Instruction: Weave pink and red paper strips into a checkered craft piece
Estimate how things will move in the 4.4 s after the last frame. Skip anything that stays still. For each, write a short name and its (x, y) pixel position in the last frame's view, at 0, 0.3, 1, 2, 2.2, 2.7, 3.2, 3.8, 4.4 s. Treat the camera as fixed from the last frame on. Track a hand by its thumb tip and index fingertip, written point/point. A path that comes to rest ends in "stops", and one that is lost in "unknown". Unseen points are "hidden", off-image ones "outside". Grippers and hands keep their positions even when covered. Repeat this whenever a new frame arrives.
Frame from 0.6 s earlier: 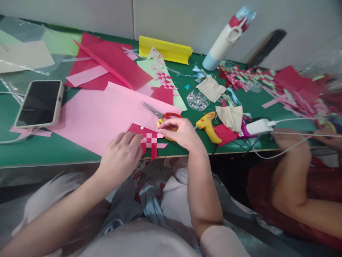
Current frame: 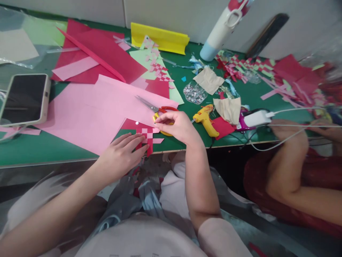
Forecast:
pink and red checkered woven paper piece: (146, 136) (146, 138) (137, 141) (135, 144) stops
tiny craft googly eye: hidden hidden (140, 131) (130, 142) stops
left hand: (139, 153)/(147, 148) (139, 155)/(149, 149) (133, 156)/(139, 151) (129, 163)/(133, 155) (124, 160)/(127, 147) (124, 155)/(129, 145) (125, 154)/(128, 145) (125, 155)/(129, 144) (125, 155)/(129, 149)
right hand: (154, 126)/(155, 124) (152, 127)/(152, 125) (141, 132)/(141, 131) (130, 142)/(130, 141) stops

